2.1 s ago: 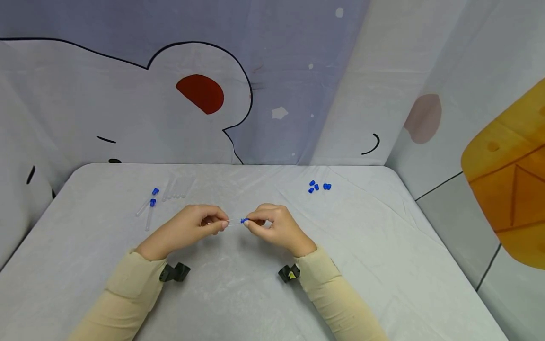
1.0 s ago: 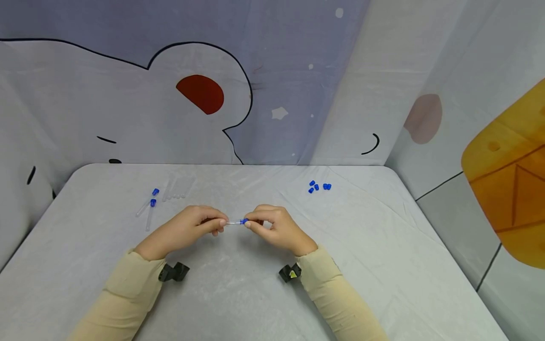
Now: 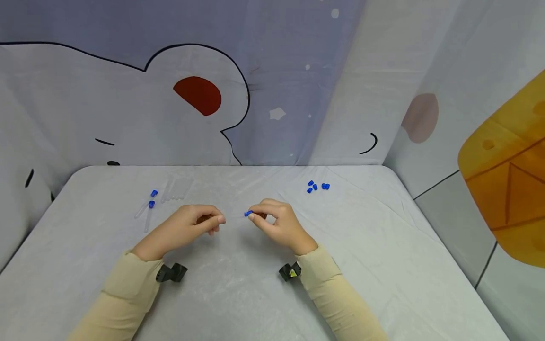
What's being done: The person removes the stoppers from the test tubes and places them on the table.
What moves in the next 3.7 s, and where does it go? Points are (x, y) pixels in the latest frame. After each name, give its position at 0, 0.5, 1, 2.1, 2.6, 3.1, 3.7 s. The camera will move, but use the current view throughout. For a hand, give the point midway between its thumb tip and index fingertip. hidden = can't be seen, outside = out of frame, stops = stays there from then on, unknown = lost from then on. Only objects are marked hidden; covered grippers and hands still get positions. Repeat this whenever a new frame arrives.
clear test tube: (230, 218) (230, 216) (231, 216) (231, 215) (231, 215) (226, 211) (198, 190)
blue stopper: (248, 213) (248, 212) (250, 212) (250, 210) (251, 210) (257, 203) (277, 195)
left hand: (222, 222) (222, 223) (221, 223) (220, 224) (221, 224) (218, 218) (194, 199)
right hand: (246, 215) (246, 214) (248, 214) (248, 212) (248, 209) (254, 202) (273, 191)

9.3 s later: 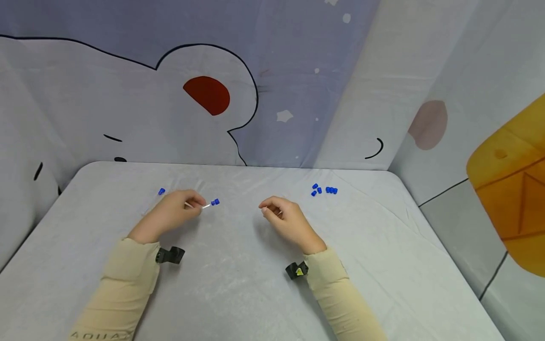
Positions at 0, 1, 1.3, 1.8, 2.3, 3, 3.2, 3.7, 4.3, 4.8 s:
clear test tube: (198, 208) (226, 219) (228, 223) (232, 220) (233, 216) stops
blue stopper: (215, 202) (244, 215) (245, 219) (249, 217) stops
left hand: (202, 206) (228, 218) stops
right hand: (258, 208) (246, 217) (244, 220) (247, 221) (250, 217) stops

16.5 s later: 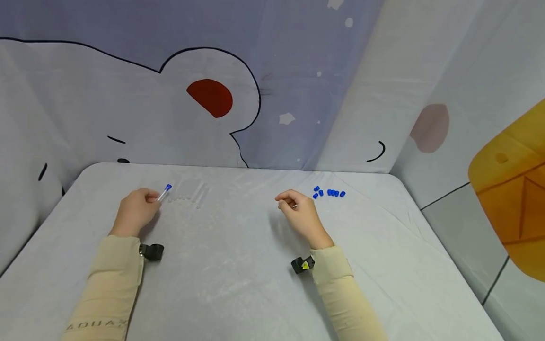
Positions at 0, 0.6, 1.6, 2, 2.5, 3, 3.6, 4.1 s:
clear test tube: (159, 199) (196, 203) (228, 206) (232, 208) (237, 210) stops
blue stopper: (168, 188) (211, 206) (243, 212) (248, 214) (252, 213) (254, 210) stops
left hand: (158, 198) (193, 196) (223, 200) (229, 203) (231, 207) stops
right hand: (276, 200) (272, 202) (253, 210) (247, 216) (251, 216) stops

